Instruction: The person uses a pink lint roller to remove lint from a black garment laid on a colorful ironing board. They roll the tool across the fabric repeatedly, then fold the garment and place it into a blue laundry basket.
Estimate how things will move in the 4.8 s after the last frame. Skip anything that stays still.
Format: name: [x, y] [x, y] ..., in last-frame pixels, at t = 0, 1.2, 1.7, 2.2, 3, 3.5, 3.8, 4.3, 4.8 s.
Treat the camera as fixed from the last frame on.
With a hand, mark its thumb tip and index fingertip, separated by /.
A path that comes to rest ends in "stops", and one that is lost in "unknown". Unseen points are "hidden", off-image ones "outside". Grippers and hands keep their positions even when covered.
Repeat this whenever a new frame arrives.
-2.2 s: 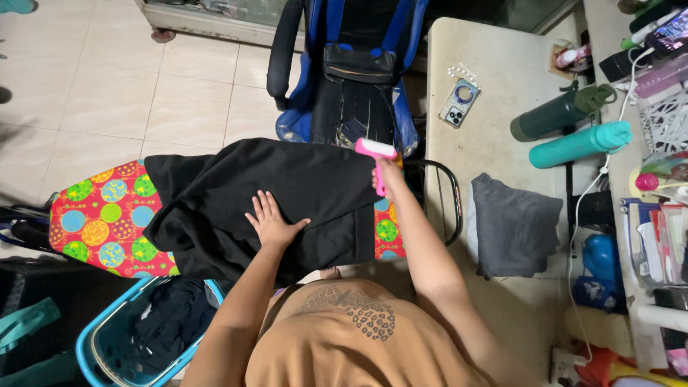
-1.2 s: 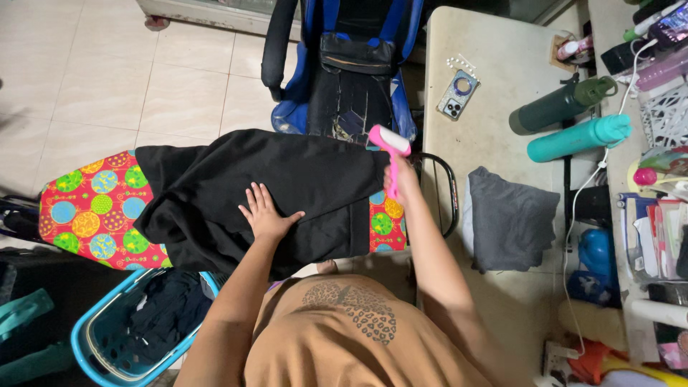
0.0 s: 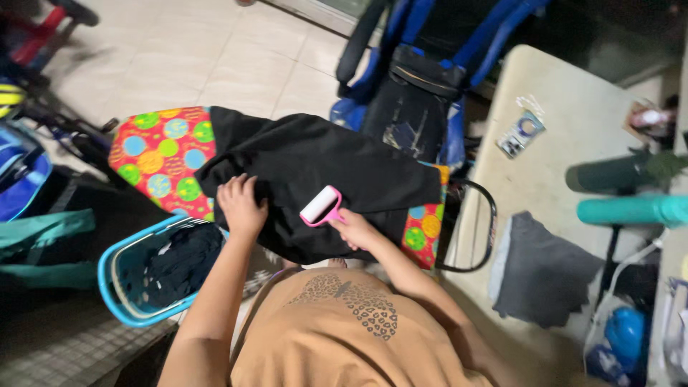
pink lint roller: [327, 212] [394, 226] [452, 218] [422, 155] [386, 193] [386, 175] [343, 194] [354, 194] [343, 153]
left hand: [267, 201]/[254, 178] [275, 181]/[266, 170] [223, 167]/[235, 171] [235, 132]/[223, 123] [297, 195]/[282, 164] [305, 232]/[304, 211] [314, 241]/[312, 236] [309, 252]/[308, 239] [305, 252]/[306, 240]
right hand: [333, 219]/[337, 220] [386, 246]/[396, 236] [440, 240]/[442, 230] [415, 174]/[423, 169] [391, 195]/[397, 197] [392, 185]/[388, 184] [342, 197]/[346, 200] [355, 200]/[360, 197] [345, 159]/[347, 164]

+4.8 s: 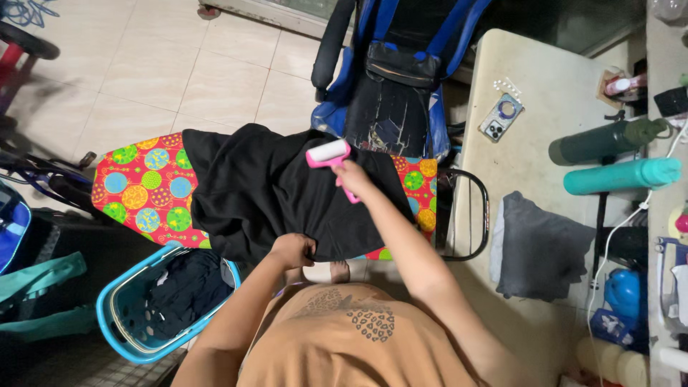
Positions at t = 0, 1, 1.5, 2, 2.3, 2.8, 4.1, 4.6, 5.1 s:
pink lint roller: [332, 161] [386, 194] [401, 227] [375, 177] [424, 210] [384, 205] [337, 169] [254, 175] [299, 144]
left hand: [310, 268]/[309, 256] [309, 266]/[307, 254] [309, 265]/[306, 255] [307, 261]/[306, 255] [306, 262]/[307, 255] [307, 266]/[305, 256] [302, 253]/[299, 245] [218, 200]/[209, 194] [249, 214]/[245, 198]
right hand: [336, 168]/[339, 172] [388, 201]/[387, 207] [404, 231]/[404, 239] [377, 180]/[378, 187] [426, 214]/[424, 221] [384, 209]/[386, 219] [333, 187]/[335, 181] [272, 198]/[263, 174] [303, 172]/[300, 153]

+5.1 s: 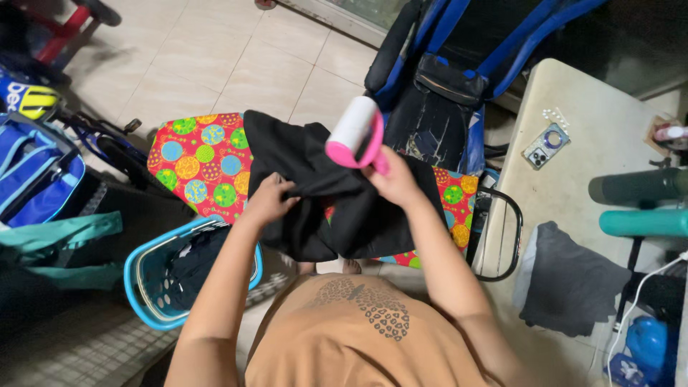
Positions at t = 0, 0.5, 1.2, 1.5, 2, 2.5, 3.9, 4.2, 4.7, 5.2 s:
pink lint roller: [361, 140] [321, 126] [257, 207] [266, 205] [352, 202] [276, 204] [405, 223] [417, 218] [406, 210] [330, 176]
black zip-up jacket: [328, 191] [314, 195] [312, 185] [319, 185] [316, 180] [314, 178] [321, 179] [320, 175] [301, 175] [294, 176]
left hand: [297, 201]/[295, 185] [234, 215]/[246, 204] [222, 191]/[214, 184] [263, 171]/[258, 170] [222, 149]/[220, 152] [260, 179]/[258, 167] [277, 187]/[269, 169] [283, 160]/[270, 149] [243, 160]/[231, 154] [276, 223]/[278, 215]
right hand: [361, 168]/[361, 149] [333, 150]/[337, 134] [265, 216]/[277, 209] [272, 213]/[282, 206] [350, 205]/[357, 199] [282, 211]/[289, 205] [407, 226]/[419, 231] [426, 218]/[435, 232] [415, 208]/[418, 217] [334, 181]/[343, 185]

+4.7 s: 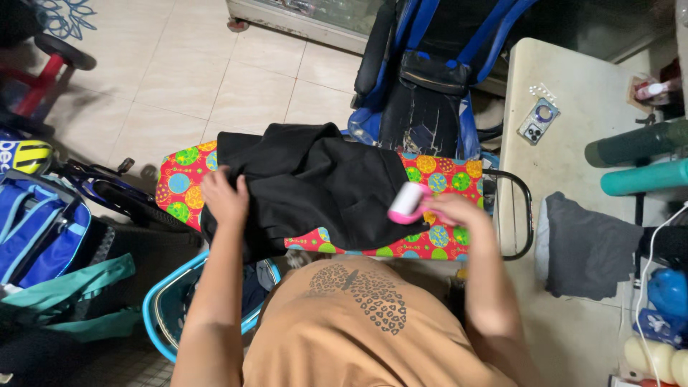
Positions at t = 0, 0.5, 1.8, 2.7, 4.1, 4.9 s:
pink lint roller: [414, 205] [335, 183] [473, 205] [408, 215] [394, 227] [399, 221]
black zip-up jacket: [306, 185] [299, 187] [333, 195] [331, 190] stops
left hand: [247, 178]/[235, 173] [287, 236]/[287, 227] [331, 268]/[336, 257] [328, 222]/[317, 198] [383, 245]/[386, 243] [384, 245]/[387, 244]
right hand: [422, 202]/[427, 211] [338, 187]/[347, 190] [473, 222]/[479, 216] [419, 220]/[423, 219] [399, 228]/[397, 228] [405, 221]/[402, 221]

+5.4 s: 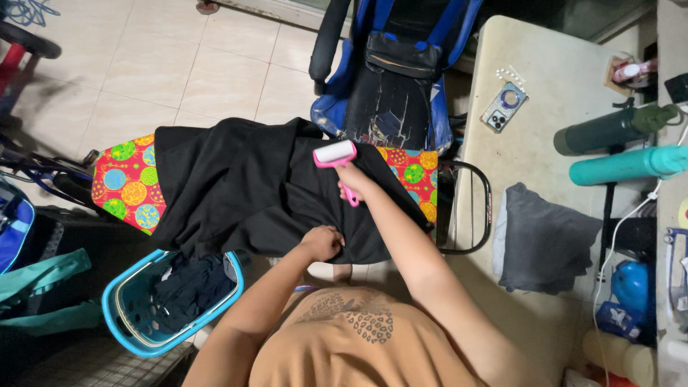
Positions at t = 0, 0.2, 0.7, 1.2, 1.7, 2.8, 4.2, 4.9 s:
pink lint roller: [339, 162] [343, 170] [411, 222] [463, 235] stops
black zip-up jacket: [286, 191] [286, 189] [280, 196] [296, 206] [307, 212] [265, 187] [318, 236] [330, 192]
left hand: [336, 247]/[340, 245] [338, 247]/[340, 244] [356, 250]/[352, 246] [393, 261]/[380, 247] [391, 258]/[386, 245] [282, 195]/[291, 187] [276, 268]/[292, 239] [281, 208]/[264, 186]
right hand: [337, 167]/[337, 169] [344, 176]/[344, 179] [414, 236]/[416, 231] [461, 246]/[471, 248] [420, 269]/[425, 240] [346, 220]/[359, 190] [417, 227]/[439, 214] [395, 218]/[417, 201]

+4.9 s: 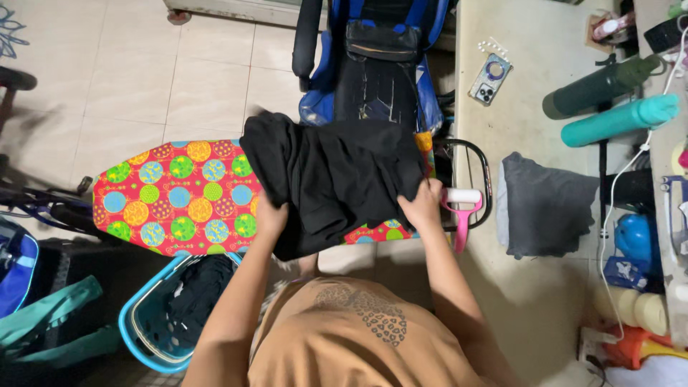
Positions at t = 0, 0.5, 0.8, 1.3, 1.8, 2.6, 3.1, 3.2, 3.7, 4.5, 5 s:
black zip-up jacket: [333, 181] [322, 184] [323, 188] [305, 184] [297, 186] [305, 188] [295, 194] stops
left hand: [287, 203]/[268, 183] [302, 210]/[283, 200] [258, 185]/[250, 185] [301, 210]/[303, 196] [316, 220]/[319, 206] [322, 223]/[325, 212] [336, 235]/[339, 222] [337, 237]/[339, 224] [337, 239]/[342, 224] [342, 229]/[337, 224] [338, 230]/[338, 224]
right hand: [400, 198]/[419, 179] [404, 195]/[409, 181] [397, 189]/[406, 172] [329, 210]/[328, 199] [326, 222]/[332, 211] [349, 223]/[351, 218] [356, 229]/[361, 222] [358, 229]/[361, 222] [358, 229]/[359, 222] [352, 228]/[353, 220] [354, 230]/[353, 224]

